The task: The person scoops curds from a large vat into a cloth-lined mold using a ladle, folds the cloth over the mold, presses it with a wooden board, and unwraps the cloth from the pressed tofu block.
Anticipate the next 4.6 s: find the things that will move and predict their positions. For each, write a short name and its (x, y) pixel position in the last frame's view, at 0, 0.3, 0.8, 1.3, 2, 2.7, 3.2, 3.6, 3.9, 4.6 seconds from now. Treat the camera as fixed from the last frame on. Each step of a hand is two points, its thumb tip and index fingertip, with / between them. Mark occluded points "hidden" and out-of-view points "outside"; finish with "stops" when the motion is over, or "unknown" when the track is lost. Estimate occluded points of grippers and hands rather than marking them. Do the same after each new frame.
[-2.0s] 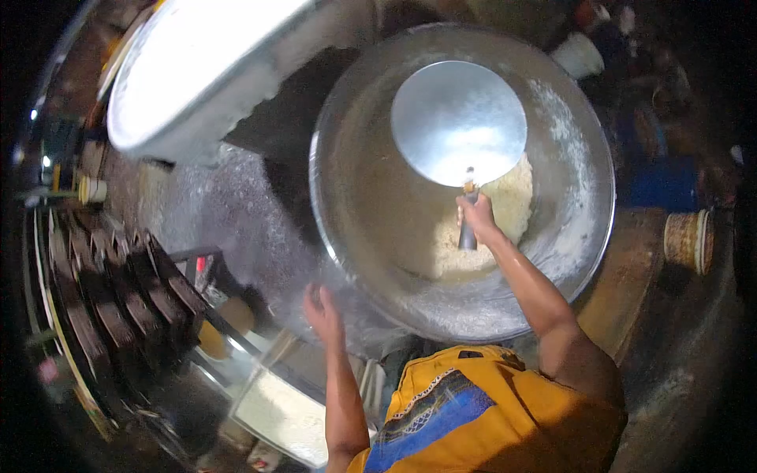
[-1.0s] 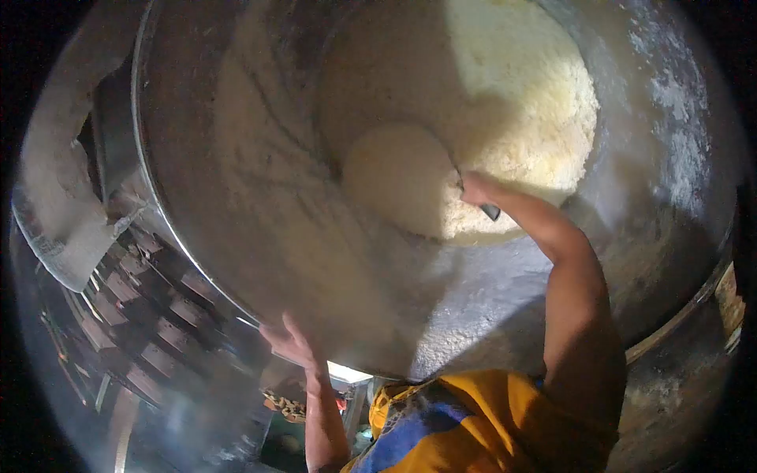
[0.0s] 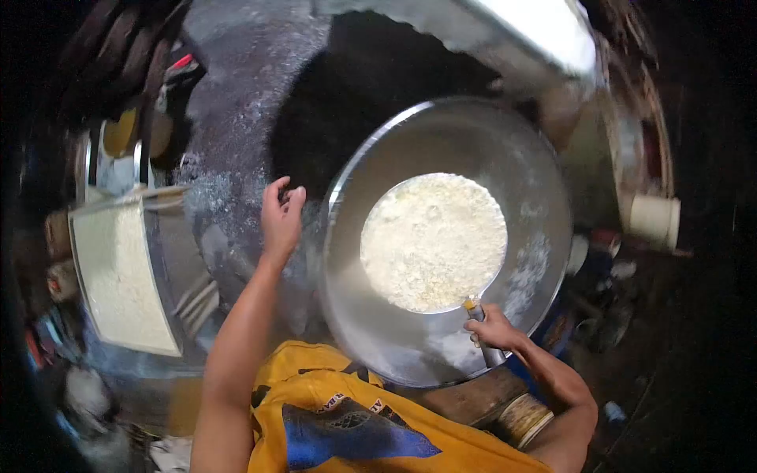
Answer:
large metal ladle: (434, 245) (339, 214) (152, 297) (136, 258) (510, 170) (422, 209) (455, 170) (232, 219) (161, 285) (118, 215)
left hand: (300, 193)/(288, 182) (224, 295)/(221, 297) (244, 345)/(237, 347) (232, 354)/(231, 355) (208, 290)/(204, 285) (249, 237)/(243, 232) (250, 268)/(247, 259) (234, 318)/(234, 316) (233, 338)/(228, 340) (240, 330)/(238, 330)
right hand: (468, 325)/(470, 323) (404, 321)/(409, 317) (197, 324)/(204, 324) (173, 278)/(179, 274) (443, 219)/(447, 220) (386, 232)/(386, 235) (443, 254)/(443, 252) (289, 306)/(293, 305) (209, 313)/(215, 312) (166, 205)/(167, 193)

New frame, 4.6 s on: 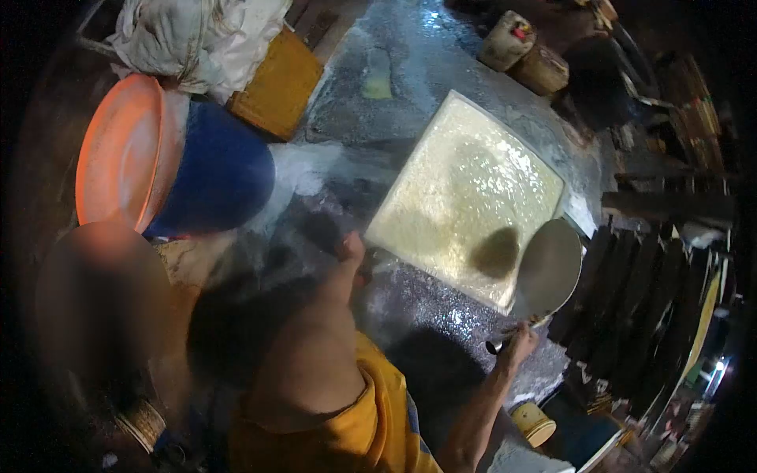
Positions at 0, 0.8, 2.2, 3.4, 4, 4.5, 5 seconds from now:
large metal ladle: (548, 272) (450, 456) (434, 453) (452, 435) stops
cream cheesecloth liner: (464, 203) (464, 203) (464, 203) (454, 249) (476, 267) (481, 227) (453, 216)
left hand: (357, 243)/(356, 236) (353, 263)/(350, 250) (405, 283)/(401, 274) (352, 264)/(359, 264) (270, 229)/(281, 227) (319, 78)/(323, 76) (390, 87)/(379, 84)
right hand: (519, 321)/(523, 320) outside outside (476, 333)/(469, 323) (519, 381)/(517, 376) (590, 294)/(594, 289) (566, 229)/(565, 229)

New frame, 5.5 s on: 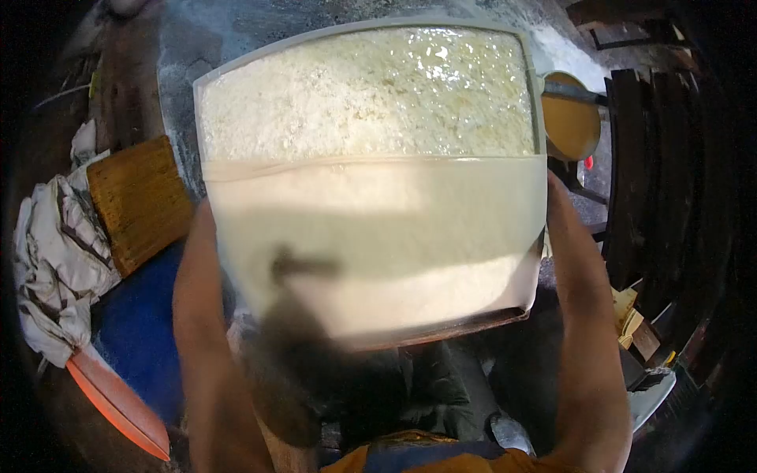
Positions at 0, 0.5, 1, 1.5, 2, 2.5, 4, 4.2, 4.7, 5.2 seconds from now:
cream cheesecloth liner: (376, 225) (375, 224) (368, 113) (366, 106) (372, 166) (376, 184) (411, 185) stops
left hand: (222, 163)/(241, 164) (221, 75)/(236, 82) (166, 50)/(162, 56) (89, 180)/(94, 162) (209, 116)/(210, 100) (195, 99)/(195, 102) (286, 313)/(284, 316) (335, 304)/(328, 308) unknown
right hand: (513, 159)/(516, 163) (521, 29)/(515, 43) outside (655, 93)/(654, 85) (517, 50)/(519, 34) (564, 30)/(560, 38) (493, 278)/(490, 263) (472, 259)/(470, 252) (575, 269)/(574, 268) (713, 367)/(712, 355)

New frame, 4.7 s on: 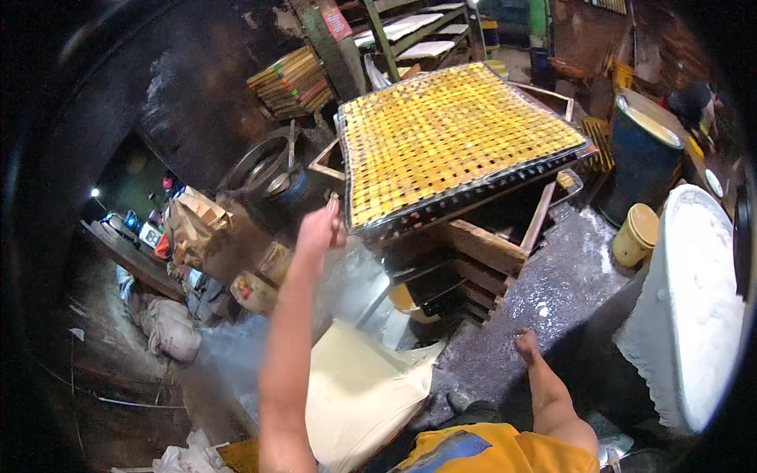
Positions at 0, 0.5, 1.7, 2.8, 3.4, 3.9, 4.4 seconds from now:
cream cheesecloth liner: (361, 390) (361, 390) (361, 390) (400, 364) (356, 420) (311, 468) outside
yellow woven bamboo mat: (450, 140) (436, 213) (349, 407) (338, 401) stops
left hand: (336, 210)/(345, 217) (332, 220)/(327, 195) outside (383, 336)/(381, 333) (327, 466)/(332, 467) (346, 472)/(350, 466) (332, 472)/(334, 471)
right hand: (512, 338)/(515, 337) (613, 190)/(599, 199) (413, 402)/(416, 396) (435, 371)/(438, 367) (414, 446)/(401, 436) (306, 437)/(296, 434) (303, 432)/(300, 433)

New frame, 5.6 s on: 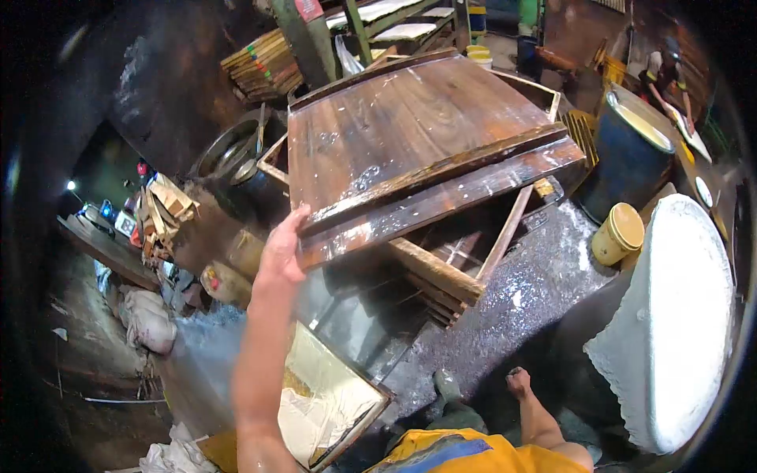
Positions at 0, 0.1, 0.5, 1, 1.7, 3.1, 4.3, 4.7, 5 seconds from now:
wooden press board: (420, 148) (419, 154) (324, 326) (281, 433) (285, 418) (317, 391) stops
wooden mold tray with grid bottom: (473, 242) (473, 242) (473, 242) (473, 242) (473, 242) (473, 242) (396, 278) (359, 326) (293, 389)
bundled cream cloth: hidden hidden hidden (396, 145) (396, 145) (396, 145) (376, 229) (333, 326) (278, 394)
left hand: (303, 205)/(317, 207) (301, 219)/(312, 219) (249, 412)/(253, 396) outside/(300, 472) (300, 464)/(304, 463) (296, 345)/(288, 339) (268, 267)/(270, 263) (273, 371)/(266, 356) (266, 438)/(258, 426)
right hand: (508, 375)/(510, 375) (511, 359)/(512, 359) (566, 279)/(555, 276) (414, 423)/(415, 415) (368, 386)/(375, 385) (556, 272)/(555, 279) (564, 214)/(548, 214) (583, 288)/(575, 275) (378, 360)/(384, 346)

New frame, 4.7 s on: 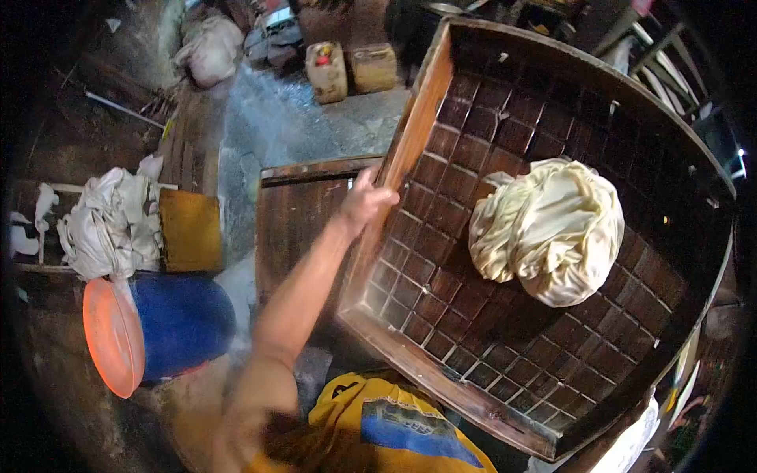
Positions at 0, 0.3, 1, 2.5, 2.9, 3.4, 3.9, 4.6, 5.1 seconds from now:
wooden mold tray with grid bottom: (526, 242) (368, 222) (329, 230) (335, 255) (333, 258) (328, 241) (325, 234) (336, 239) (378, 234)
bundled cream cloth: (548, 232) (367, 219) (324, 214) (322, 212) (317, 214) (329, 210) (351, 230) (381, 228) (390, 230)
left hand: (393, 192)/(384, 164) (266, 242)/(268, 221) (252, 232)/(251, 222) (252, 303)/(256, 298) (250, 304)/(255, 294) (243, 260)/(257, 262) (255, 208)/(264, 208) (269, 205)/(273, 202) (231, 156)/(232, 156)
right hand: (636, 389)/(636, 375) (511, 288)/(515, 277) (425, 224)/(429, 220) (435, 293)/(434, 290) (431, 291)/(430, 290) (418, 258)/(430, 234) (421, 189)/(423, 162) (432, 194)/(434, 165) (440, 193)/(441, 167)

